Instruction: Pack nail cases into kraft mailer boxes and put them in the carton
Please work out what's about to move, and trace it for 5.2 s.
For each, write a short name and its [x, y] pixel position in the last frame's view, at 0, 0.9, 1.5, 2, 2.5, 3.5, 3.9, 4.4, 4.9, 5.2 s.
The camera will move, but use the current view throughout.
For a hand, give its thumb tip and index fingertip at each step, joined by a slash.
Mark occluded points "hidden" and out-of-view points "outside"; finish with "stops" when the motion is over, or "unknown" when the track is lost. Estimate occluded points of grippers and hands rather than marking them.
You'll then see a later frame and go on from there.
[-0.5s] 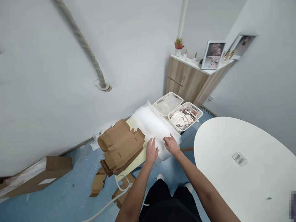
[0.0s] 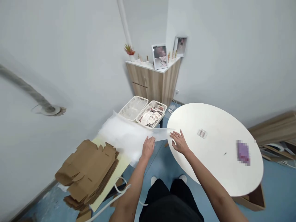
small clear nail case: [202, 133] [202, 133] [202, 133] [202, 128] [209, 128] [198, 142] stops
white foam wrapping sheet: [150, 134] [187, 141] [191, 137] [188, 132] [191, 133] [193, 136] [192, 139] stops
left hand: [153, 142]/[157, 140] [201, 154]/[196, 146] [191, 147]/[191, 136] [187, 145]/[190, 134] [188, 138]/[192, 131] [185, 145]/[188, 147] [184, 150]/[188, 151] [187, 146]/[187, 148] [188, 147]/[195, 144] [187, 146]/[194, 142]
right hand: [174, 141]/[169, 137] [212, 162]/[208, 159] [204, 138]/[207, 136] [199, 129]/[206, 127] [206, 134]/[210, 127] [198, 154]/[198, 148] [197, 156]/[194, 153] [198, 151]/[197, 151] [199, 145]/[198, 146] [199, 145]/[197, 142]

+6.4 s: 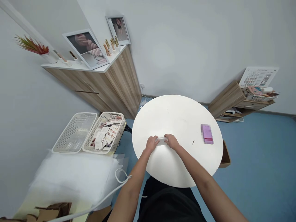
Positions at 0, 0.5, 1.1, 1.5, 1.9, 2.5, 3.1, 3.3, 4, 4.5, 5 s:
white foam wrapping sheet: [161, 139] [161, 137] [163, 144] [163, 147] [163, 140] [163, 138] [164, 142] [164, 142] [163, 136] [163, 136] [160, 135]
left hand: [159, 140]/[159, 139] [158, 137]/[157, 133] [162, 152]/[163, 144] [163, 154]/[162, 149] [161, 141]/[159, 143] [159, 141]/[163, 136] [163, 151]/[165, 143] [164, 148]/[164, 144] [157, 137]/[156, 132] [164, 147]/[166, 138] [159, 144]/[164, 138]
right hand: [166, 140]/[164, 138] [165, 137]/[164, 133] [166, 153]/[164, 143] [168, 152]/[166, 149] [166, 141]/[165, 140] [166, 140]/[164, 136] [168, 151]/[165, 144] [168, 148]/[166, 144] [167, 135]/[170, 131] [172, 139]/[173, 139] [165, 144]/[166, 135]

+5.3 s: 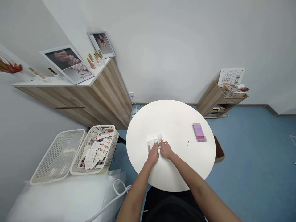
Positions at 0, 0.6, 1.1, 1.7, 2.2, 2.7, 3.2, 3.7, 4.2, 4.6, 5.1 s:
white foam wrapping sheet: [155, 142] [156, 142] [158, 139] [159, 139] [158, 136] [156, 133] [158, 134] [160, 137] stops
stack of white foam sheets: [62, 201] [62, 201] [62, 201] [62, 201] [62, 201] [62, 201] [62, 201] [62, 201] [62, 201] outside outside
left hand: [156, 153]/[160, 145] [154, 144]/[153, 146] [158, 144]/[159, 145] [161, 151]/[163, 145] [157, 138]/[158, 135] [158, 143]/[158, 134] [157, 143]/[158, 134] [143, 173]/[145, 168] outside outside outside
right hand: [162, 150]/[159, 143] [161, 153]/[159, 145] [163, 154]/[158, 145] [167, 147]/[161, 140] [160, 137]/[158, 135] [160, 133]/[158, 130] [163, 138]/[159, 133] [168, 156]/[163, 153] [119, 211]/[114, 212] outside outside

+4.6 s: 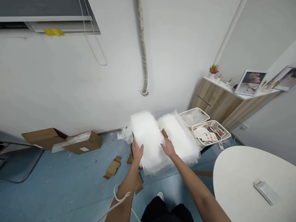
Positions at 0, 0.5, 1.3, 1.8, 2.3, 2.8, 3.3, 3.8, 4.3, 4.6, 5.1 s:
stack of white foam sheets: [149, 141] [150, 143] [146, 146] [165, 130] [176, 138] [180, 133] [176, 130] stops
kraft mailer box blank: hidden hidden hidden [144, 133] [144, 133] [147, 133] [149, 137] [148, 133] [186, 134] [270, 195] outside
left hand: [142, 144]/[135, 140] [147, 146]/[143, 142] [147, 130]/[154, 127] [162, 117]/[168, 112] [172, 134]/[174, 130] [160, 142]/[154, 132] [149, 152]/[148, 142] [144, 143]/[145, 145] [180, 153]/[187, 146] [249, 210]/[265, 212] outside
right hand: [162, 144]/[163, 138] [156, 139]/[160, 135] [152, 142]/[151, 138] [171, 130]/[171, 127] [183, 134]/[182, 132] [167, 130]/[164, 124] [156, 150]/[153, 143] [154, 140]/[151, 140] [195, 150]/[190, 141] outside/[272, 209] outside

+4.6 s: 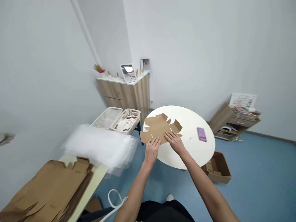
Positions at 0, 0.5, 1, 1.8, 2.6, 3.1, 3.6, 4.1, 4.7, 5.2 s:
kraft mailer box blank: [160, 129] [180, 146] [181, 141] [181, 139] stops
left hand: [157, 146]/[162, 139] [172, 155]/[177, 154] [175, 149]/[177, 149] [184, 147]/[186, 149] [183, 147]/[185, 149] [182, 149]/[183, 135] stops
right hand: [170, 139]/[163, 135] [186, 159]/[180, 154] [186, 153]/[183, 152] [192, 134]/[192, 134] [189, 136]/[189, 138] [189, 136]/[189, 138] [193, 140]/[191, 141] [192, 140]/[191, 142] [192, 145]/[193, 147] [192, 146]/[191, 146]

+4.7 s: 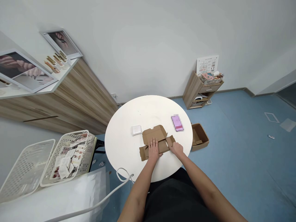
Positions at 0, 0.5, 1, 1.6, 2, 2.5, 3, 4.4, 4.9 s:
kraft mailer box blank: [156, 142] [156, 142] [156, 142] [155, 142] [155, 141] [158, 140] [161, 139] stops
left hand: [162, 153]/[157, 138] [162, 154]/[157, 138] [160, 155]/[157, 139] [161, 156]/[157, 139] [160, 157]/[157, 138] [161, 156]/[160, 137] [154, 148]/[152, 142] [153, 145]/[154, 144] [149, 148]/[150, 150]
right hand: [170, 146]/[172, 146] [170, 147]/[169, 147] [176, 141]/[176, 141] [165, 145]/[167, 146] [166, 144]/[168, 145] [166, 147]/[166, 137] [168, 154]/[162, 137] stops

